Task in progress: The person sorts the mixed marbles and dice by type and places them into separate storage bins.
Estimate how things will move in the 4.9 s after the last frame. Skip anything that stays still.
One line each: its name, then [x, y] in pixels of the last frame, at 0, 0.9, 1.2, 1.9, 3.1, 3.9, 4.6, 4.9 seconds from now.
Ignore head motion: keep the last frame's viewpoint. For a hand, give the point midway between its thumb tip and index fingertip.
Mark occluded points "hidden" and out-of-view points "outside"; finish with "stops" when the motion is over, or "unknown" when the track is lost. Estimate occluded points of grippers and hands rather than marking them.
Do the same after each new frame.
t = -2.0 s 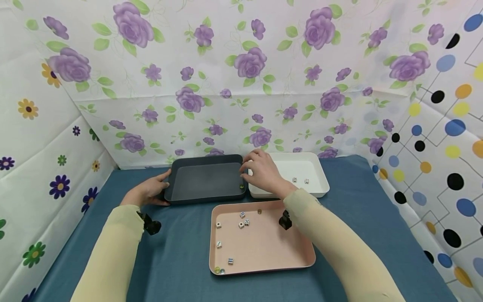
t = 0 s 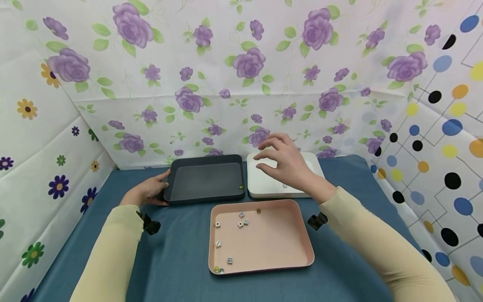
white die: [230, 261] [230, 261] [230, 261] [230, 261] [230, 261] [230, 255] [236, 224] [242, 208]
right hand: [253, 163] [236, 206] [232, 215] [230, 236] [227, 254] [228, 251] [235, 221] [241, 207]

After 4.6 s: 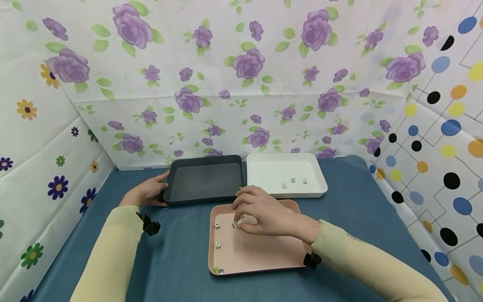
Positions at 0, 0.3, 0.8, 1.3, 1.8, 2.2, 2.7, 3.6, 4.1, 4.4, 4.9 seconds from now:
white die: [235, 224] [241, 208] [252, 185] [261, 173] [270, 161] [278, 153] [283, 154] [283, 170] [283, 182] stops
right hand: [235, 221] [240, 207] [251, 184] [260, 172] [269, 160] [277, 154] [281, 155] [280, 170] [281, 168] [280, 166] [277, 161]

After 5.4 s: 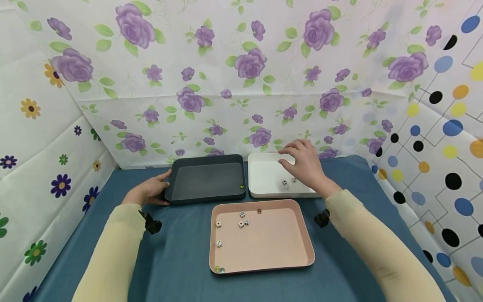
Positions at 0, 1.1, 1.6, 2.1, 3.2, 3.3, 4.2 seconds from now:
right hand: [275, 158] [260, 176] [253, 187] [247, 200] [246, 217] stops

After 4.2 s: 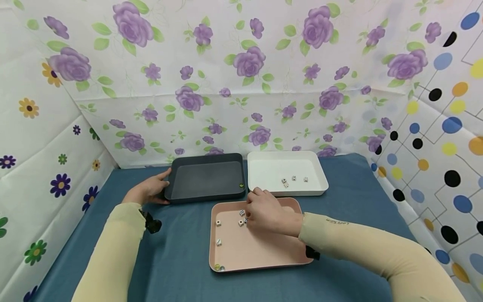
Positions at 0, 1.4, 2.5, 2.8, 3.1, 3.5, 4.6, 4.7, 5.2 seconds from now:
white die: [246, 220] [250, 196] [260, 171] [264, 166] [271, 156] [280, 151] [289, 167] [289, 169] [287, 172]
right hand: [245, 218] [250, 194] [261, 169] [264, 165] [271, 156] [279, 151] [287, 168] stops

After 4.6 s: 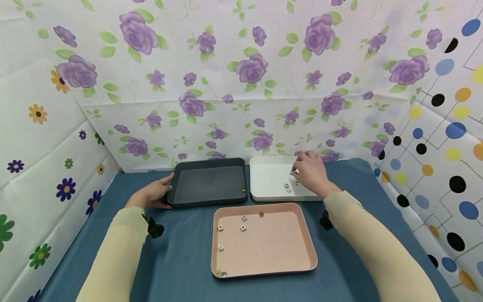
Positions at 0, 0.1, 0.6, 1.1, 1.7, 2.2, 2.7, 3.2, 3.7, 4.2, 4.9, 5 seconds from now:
right hand: [289, 173] [289, 173] [288, 174] [290, 169] [282, 164] [270, 168] [255, 177] [240, 191] [229, 202] [224, 215] [224, 232] [223, 234]

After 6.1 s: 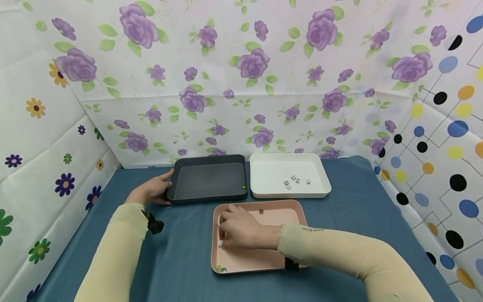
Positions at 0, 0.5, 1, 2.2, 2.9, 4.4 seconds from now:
white die: [220, 243] [220, 243] [224, 229] [236, 186] [249, 172] [276, 156]
right hand: [221, 241] [220, 240] [225, 226] [237, 183] [250, 170] [276, 157]

